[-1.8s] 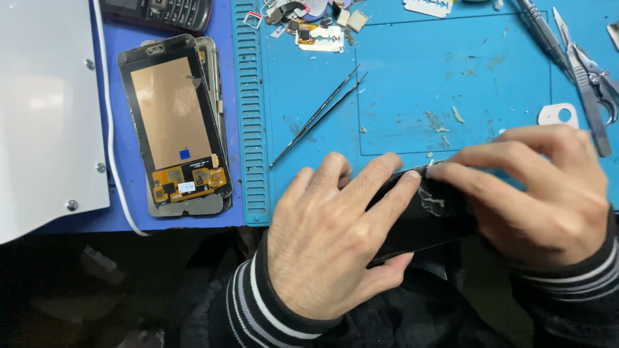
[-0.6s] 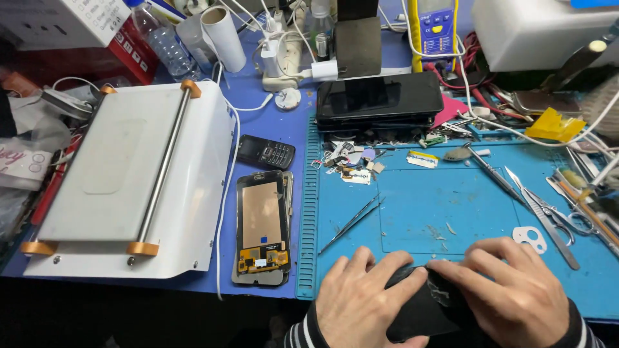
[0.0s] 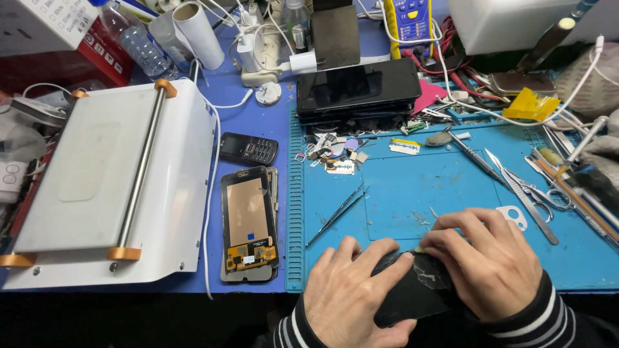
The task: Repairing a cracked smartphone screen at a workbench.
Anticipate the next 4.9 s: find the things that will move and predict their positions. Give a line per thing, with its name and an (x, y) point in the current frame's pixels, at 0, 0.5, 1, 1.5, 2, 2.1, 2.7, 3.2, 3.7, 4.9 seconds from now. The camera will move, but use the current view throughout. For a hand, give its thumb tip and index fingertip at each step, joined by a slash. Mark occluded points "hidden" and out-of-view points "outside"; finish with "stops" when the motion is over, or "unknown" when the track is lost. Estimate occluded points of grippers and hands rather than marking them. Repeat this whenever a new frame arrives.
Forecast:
black cracked phone screen panel: (402, 294) (408, 280) (410, 278) (407, 278) (405, 280) (408, 279) (403, 282) (402, 279) (412, 279) (412, 278)
small yellowish ball of adhesive: (419, 249) (527, 224) (419, 233) (416, 225) (417, 212) (438, 195) (386, 219) (470, 200) (460, 236) (460, 202)
left hand: (405, 322)/(409, 258) (407, 310)/(407, 248) (407, 308)/(409, 247) (406, 307)/(408, 246) (406, 308)/(405, 247) (406, 309)/(405, 247) (403, 308)/(402, 248) (402, 309)/(401, 247) (406, 309)/(405, 247) (407, 310)/(406, 246)
right hand: (438, 250)/(432, 238) (531, 236)/(546, 211) (440, 241)/(431, 230) (437, 228)/(435, 219) (440, 214)/(434, 209) (447, 206)/(444, 199) (403, 217)/(395, 212) (481, 210)/(483, 201) (480, 243)/(474, 229) (477, 205)/(473, 196)

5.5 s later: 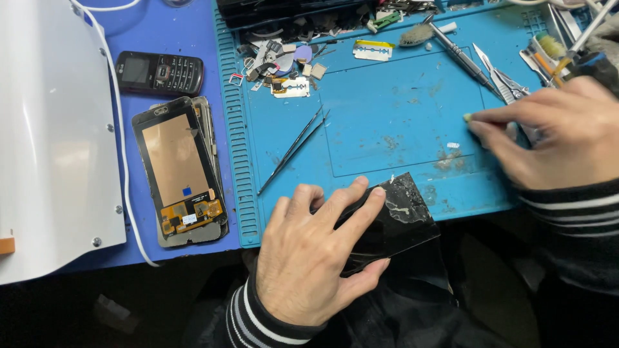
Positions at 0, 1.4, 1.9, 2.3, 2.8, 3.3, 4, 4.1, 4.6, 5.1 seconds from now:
black cracked phone screen panel: (384, 225) (387, 250) (380, 253) (368, 282) (431, 191) (415, 66) (325, 143) (322, 145) (321, 138) (331, 145)
left hand: (381, 263)/(378, 191) (388, 286)/(387, 214) (382, 289)/(385, 220) (371, 326)/(377, 244) (432, 219)/(471, 170) (393, 158)/(370, 169) (360, 137)/(388, 98) (357, 138)/(383, 103) (352, 132)/(377, 116) (371, 139)/(388, 125)

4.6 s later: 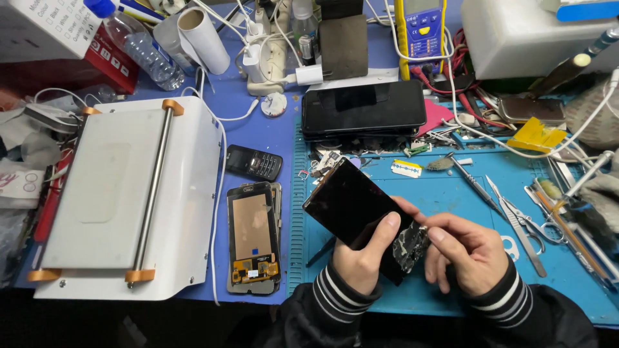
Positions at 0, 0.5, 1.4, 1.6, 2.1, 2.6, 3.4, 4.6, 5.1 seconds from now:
black cracked phone screen panel: (367, 217) (374, 224) (371, 221) (378, 219) stops
left hand: (394, 222)/(413, 212) (408, 229)/(420, 220) (402, 222)/(401, 213) (411, 224)/(406, 222) (408, 222)/(398, 214) (407, 226)/(397, 216) (410, 227)/(399, 216) (409, 228)/(405, 232) (410, 229)/(406, 233)
right hand: (434, 232)/(420, 231) (425, 236)/(415, 237) (454, 224)/(422, 233) (437, 225)/(423, 232) (436, 230)/(419, 227) (431, 234)/(417, 227) (428, 235)/(413, 232) (427, 238)/(407, 234) (423, 242)/(408, 238)

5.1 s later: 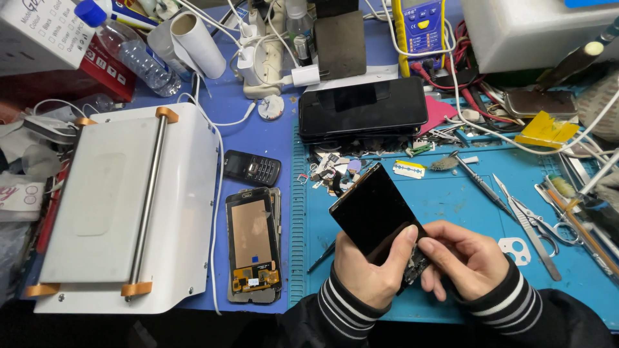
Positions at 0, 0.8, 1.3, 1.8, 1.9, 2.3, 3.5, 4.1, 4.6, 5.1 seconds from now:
left hand: (409, 233)/(406, 237) (407, 230)/(400, 247) (404, 228)/(400, 223) (404, 227)/(398, 220) (404, 228)/(400, 224) (410, 229)/(405, 226) (406, 225)/(403, 226) (412, 224)/(405, 237) (405, 226)/(401, 227) (410, 227)/(403, 219)
right hand: (426, 244)/(410, 240) (424, 250)/(412, 240) (441, 228)/(419, 234) (425, 251)/(411, 239) (428, 248)/(413, 235) (424, 244)/(415, 239) stops

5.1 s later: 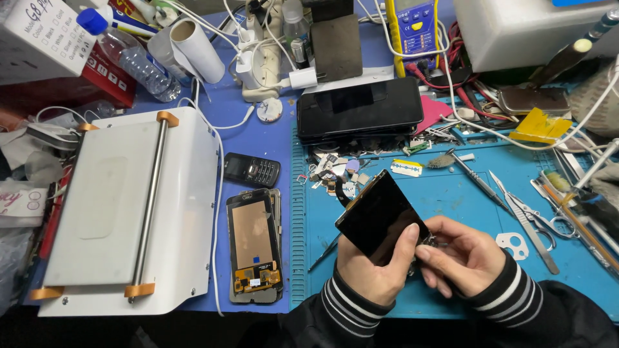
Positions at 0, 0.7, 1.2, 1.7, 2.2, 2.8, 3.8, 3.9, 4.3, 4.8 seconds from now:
black cracked phone screen panel: (383, 221) (377, 222) (380, 221) (380, 222) (380, 222) (381, 219) (391, 215) (391, 212) (389, 213) (376, 208)
left hand: (411, 231)/(404, 224) (409, 231)/(396, 220) (406, 231)/(401, 222) (406, 231)/(403, 227) (406, 231)/(395, 222) (405, 227)/(397, 222) (413, 234)/(413, 252) (413, 233)/(412, 256) (411, 233)/(412, 252) (400, 227)/(398, 257)
right hand: (424, 251)/(412, 240) (424, 254)/(416, 233) (420, 254)/(410, 239) (419, 253)/(411, 239) (418, 256)/(412, 239) (421, 255)/(415, 235) (431, 236)/(432, 232) (430, 241)/(430, 228) (435, 239)/(428, 229) (443, 233)/(428, 218)

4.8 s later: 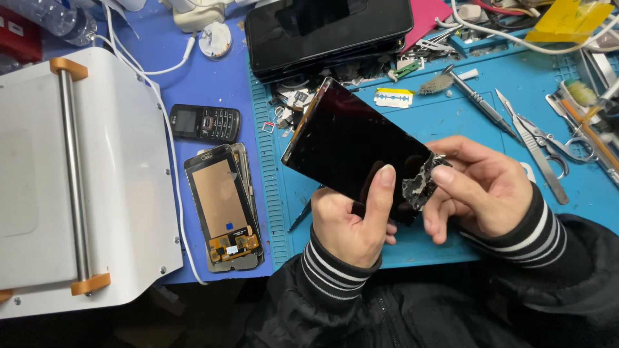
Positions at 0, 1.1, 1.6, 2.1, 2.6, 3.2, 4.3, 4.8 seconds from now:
black cracked phone screen panel: (360, 151) (361, 187) (362, 185) (364, 187) (362, 185) (361, 184) (357, 171) (357, 167)
left hand: (389, 175)/(389, 208) (404, 185)/(406, 176) (403, 184)/(406, 177) (405, 185)/(407, 177) (402, 182)/(402, 173) (404, 184)/(402, 169) (392, 178)/(390, 173) (391, 177)/(385, 169)
right hand: (442, 171)/(424, 155) (431, 175)/(420, 162) (432, 170)/(426, 167) (431, 172)/(428, 169) (427, 174)/(424, 167) (429, 171)/(421, 175) (432, 174)/(406, 165) (424, 178)/(402, 170)

